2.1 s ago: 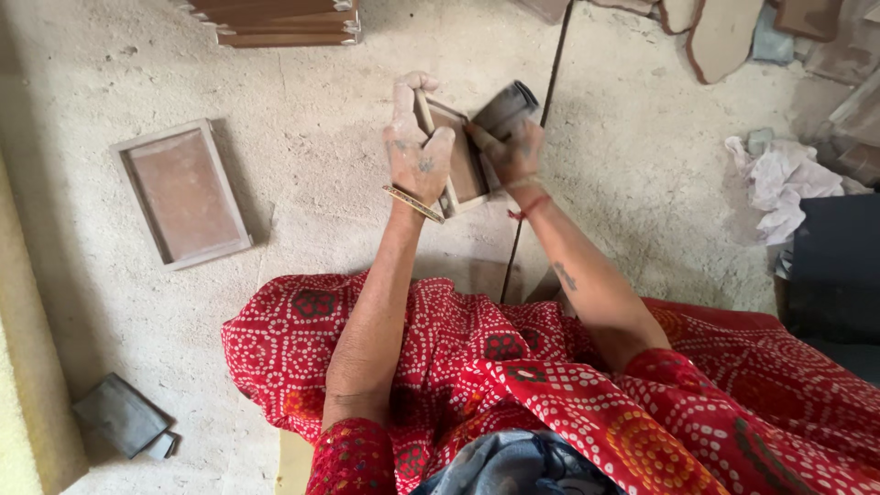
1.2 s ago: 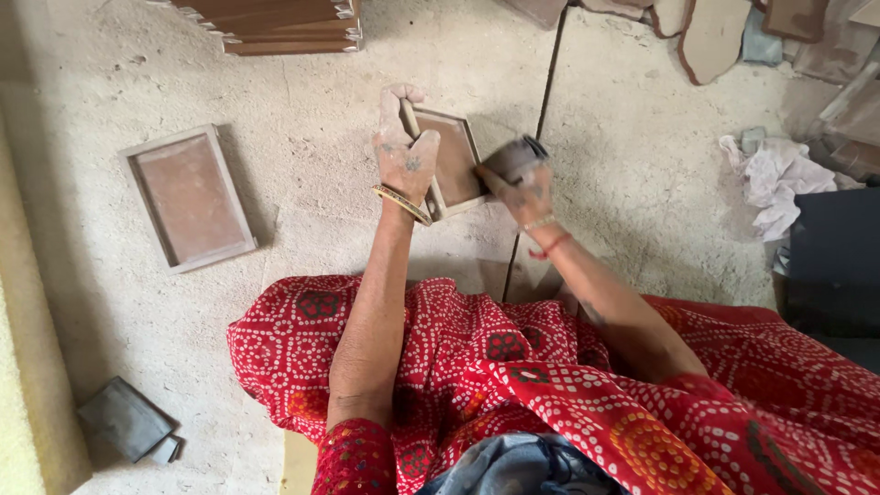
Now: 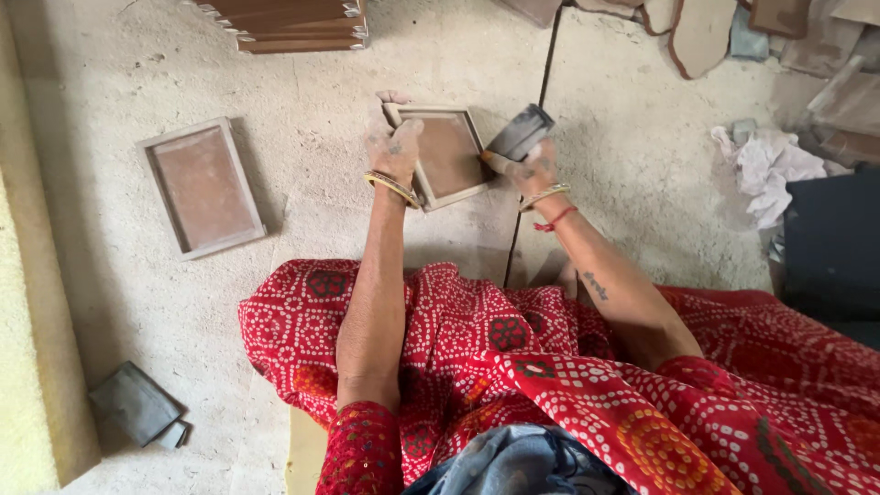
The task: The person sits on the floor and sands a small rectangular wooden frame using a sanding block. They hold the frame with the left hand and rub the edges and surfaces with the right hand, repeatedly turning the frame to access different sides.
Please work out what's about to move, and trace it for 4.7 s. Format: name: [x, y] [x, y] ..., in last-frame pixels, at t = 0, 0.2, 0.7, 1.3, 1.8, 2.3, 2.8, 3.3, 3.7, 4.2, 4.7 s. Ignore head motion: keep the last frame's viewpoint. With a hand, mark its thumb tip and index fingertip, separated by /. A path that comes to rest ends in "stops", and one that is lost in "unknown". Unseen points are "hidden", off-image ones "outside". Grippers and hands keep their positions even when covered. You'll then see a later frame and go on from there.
small rectangular wooden frame: [444, 157] [434, 123] [450, 152] [456, 156] stops
dark gray sanding block: [520, 133] [561, 136] [528, 146] [494, 93] [493, 102] [496, 113] [505, 132] [505, 128] [502, 131] [511, 171] [516, 182]
left hand: [416, 123]/[404, 102] [400, 128]/[388, 119] [435, 95]/[401, 77] [445, 106]/[417, 89] [445, 110]/[415, 89] [446, 105]/[412, 86] [449, 105]/[415, 81] [447, 111]/[415, 90] [444, 107]/[410, 86] [445, 115]/[412, 94] [447, 117]/[413, 93]
right hand: [485, 154]/[497, 153] [528, 142]/[541, 141] [486, 158]/[494, 154] [459, 117]/[472, 114] [460, 115]/[470, 116] [464, 136]/[472, 134] [470, 146]/[478, 139] [470, 147]/[480, 142] [476, 154]/[473, 141] [479, 175]/[482, 172] [485, 182]/[483, 180]

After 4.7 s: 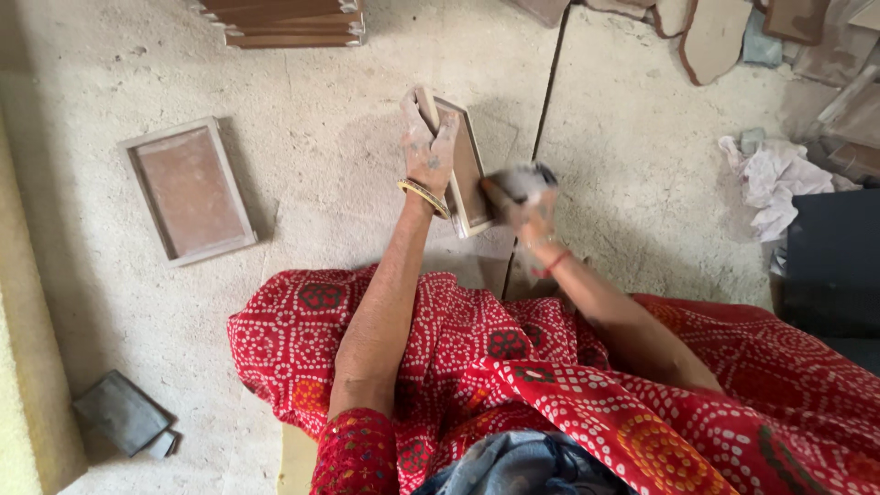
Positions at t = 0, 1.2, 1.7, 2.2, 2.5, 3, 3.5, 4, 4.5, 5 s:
small rectangular wooden frame: [457, 162] [453, 143] [459, 165] [457, 170] [458, 171] [458, 169] [455, 169] [454, 166] [450, 165] [442, 138]
dark gray sanding block: [520, 183] [561, 144] [532, 180] [518, 141] [521, 192] [523, 186] [518, 166] [510, 130] [500, 110] [572, 160]
left hand: [450, 116]/[415, 88] [451, 161]/[418, 146] [471, 138]/[437, 95] [459, 141]/[423, 96] [462, 146]/[430, 100] [457, 144]/[424, 103] [455, 145]/[420, 104] [449, 139]/[421, 105] [436, 114]/[429, 106] [418, 134]/[401, 124]
right hand: [487, 182]/[485, 180] [534, 151]/[557, 148] [487, 189]/[492, 183] [482, 162]/[479, 160] [491, 198]/[492, 196] [492, 189]/[497, 184] [487, 166]/[481, 163] [480, 143]/[489, 146] [480, 128]/[483, 129] [536, 151]/[546, 155]

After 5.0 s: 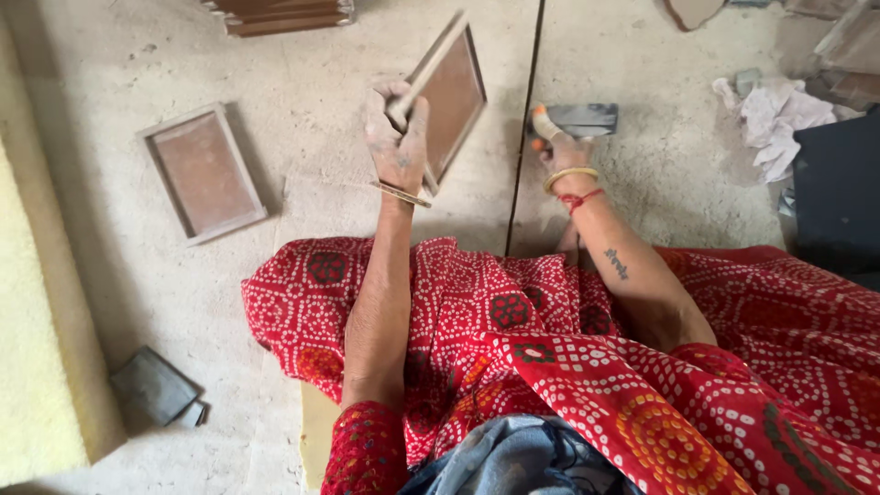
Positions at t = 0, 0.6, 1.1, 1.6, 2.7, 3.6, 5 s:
small rectangular wooden frame: [441, 102] [446, 141] [452, 148] [450, 146] [449, 144] [449, 122] [449, 148]
dark gray sanding block: [576, 120] [515, 147] [494, 92] [501, 127] [515, 163] [587, 78] [456, 147]
left hand: [418, 100]/[401, 92] [447, 106]/[408, 86] [451, 118]/[411, 102] [449, 113]/[413, 97] [448, 116]/[408, 101] [431, 126]/[422, 100] [475, 143]/[467, 117]
right hand: [539, 114]/[550, 118] [477, 164]/[484, 167] [459, 108]/[468, 121] [470, 138]/[476, 145] [489, 170]/[480, 162] [554, 107]/[559, 84] [466, 150]/[465, 105]

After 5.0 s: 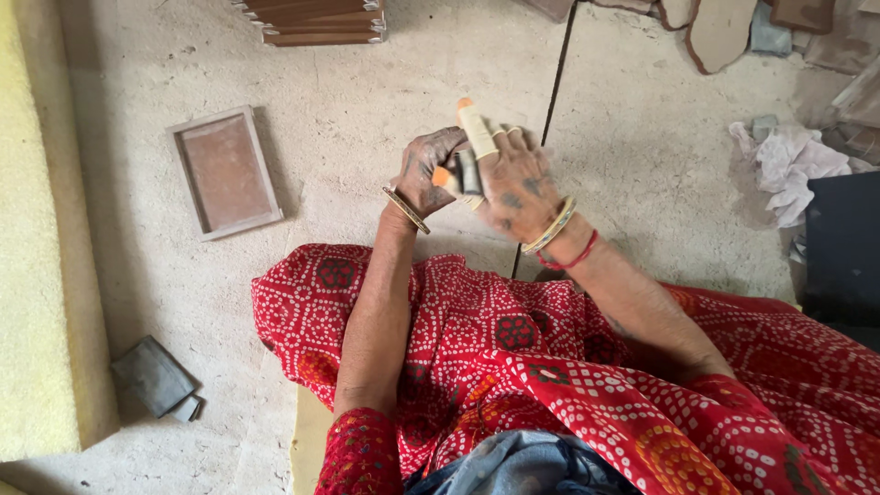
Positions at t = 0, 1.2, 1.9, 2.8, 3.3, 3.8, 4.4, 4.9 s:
small rectangular wooden frame: [461, 172] [468, 176] [456, 169] [472, 146] [473, 147] [463, 137] [468, 161] [416, 164]
dark gray sanding block: [467, 172] [448, 172] [449, 148] [489, 129] [512, 127] [537, 121] [495, 70] [449, 115]
left hand: [486, 170]/[481, 144] [474, 153]/[468, 156] [477, 162]/[469, 150] [489, 160]/[470, 140] [479, 146]/[467, 130] [458, 135]/[448, 112] [466, 202]/[465, 149] [405, 162]/[394, 143]
right hand: [477, 176]/[480, 133] [457, 178]/[469, 124] [444, 150]/[464, 109] [483, 144]/[500, 120] [478, 136]/[505, 90] [515, 108]/[508, 97] [460, 74]/[460, 51] [422, 125]/[443, 97]

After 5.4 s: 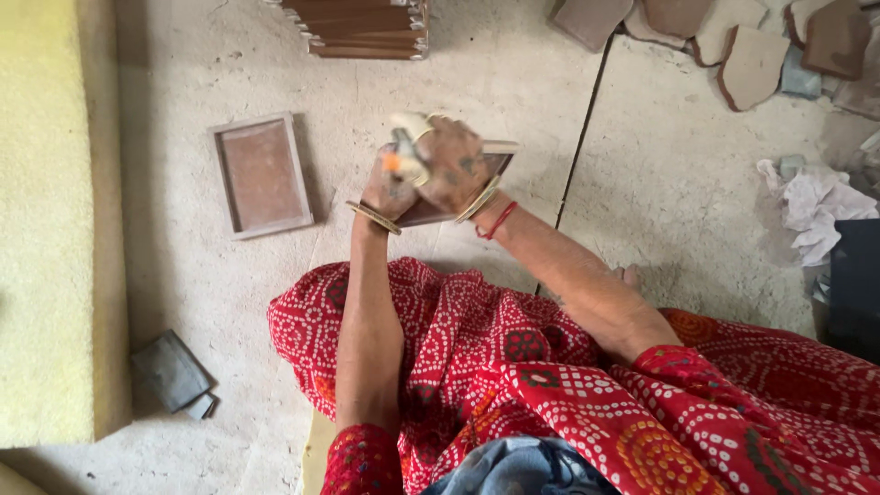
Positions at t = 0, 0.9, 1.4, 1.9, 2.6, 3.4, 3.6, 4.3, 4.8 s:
small rectangular wooden frame: [445, 182] [502, 176] [501, 178] [493, 178] [493, 185] [481, 190] [482, 190] [485, 185] [490, 175]
dark gray sanding block: [407, 148] [488, 138] [465, 138] hidden hidden [535, 131] [540, 128] [542, 138] [540, 140]
left hand: [437, 170]/[431, 149] [490, 180]/[478, 148] [480, 177]/[478, 156] [473, 182]/[470, 153] [473, 192]/[469, 161] [474, 165]/[481, 153] [481, 169]/[476, 142] [489, 158]/[479, 147] [495, 160]/[487, 137]
right hand: [395, 160]/[405, 122] [473, 147]/[484, 124] [449, 151]/[459, 125] [545, 115]/[548, 113] [508, 109]/[522, 115] [438, 141]/[456, 113] [470, 114]/[486, 94] [478, 112]/[491, 105] [536, 110]/[534, 96]

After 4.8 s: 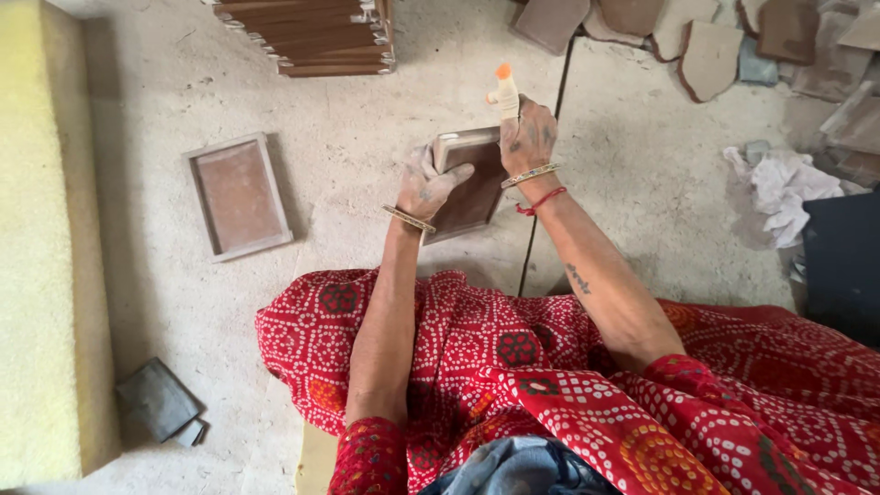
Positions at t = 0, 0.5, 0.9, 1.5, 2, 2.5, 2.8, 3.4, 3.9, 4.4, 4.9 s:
small rectangular wooden frame: [465, 183] [464, 196] [460, 187] [461, 187] [464, 186] [463, 193] [466, 181] [470, 186] [486, 172] [450, 197] [476, 193]
dark gray sanding block: [510, 145] [509, 147] [469, 134] [472, 106] [500, 112] [461, 110] [522, 115] [480, 105] [548, 163] [523, 220] [530, 176]
left hand: [468, 168]/[460, 145] [452, 160]/[457, 151] [462, 152]/[457, 134] [467, 167]/[467, 146] [467, 167]/[461, 140] [456, 176]/[457, 170] [463, 168]/[451, 144] [463, 181]/[454, 155] [468, 175]/[470, 170] [381, 158]/[378, 147] [455, 172]/[442, 145]
right hand: [504, 117]/[503, 103] [435, 110]/[442, 102] [455, 137]/[465, 98] [472, 113]/[482, 98] [473, 116]/[496, 115] [447, 117]/[470, 110] [532, 94]/[532, 85] [468, 112]/[492, 103] [549, 143]/[546, 119] [521, 200]/[518, 185] [548, 159]/[551, 148]

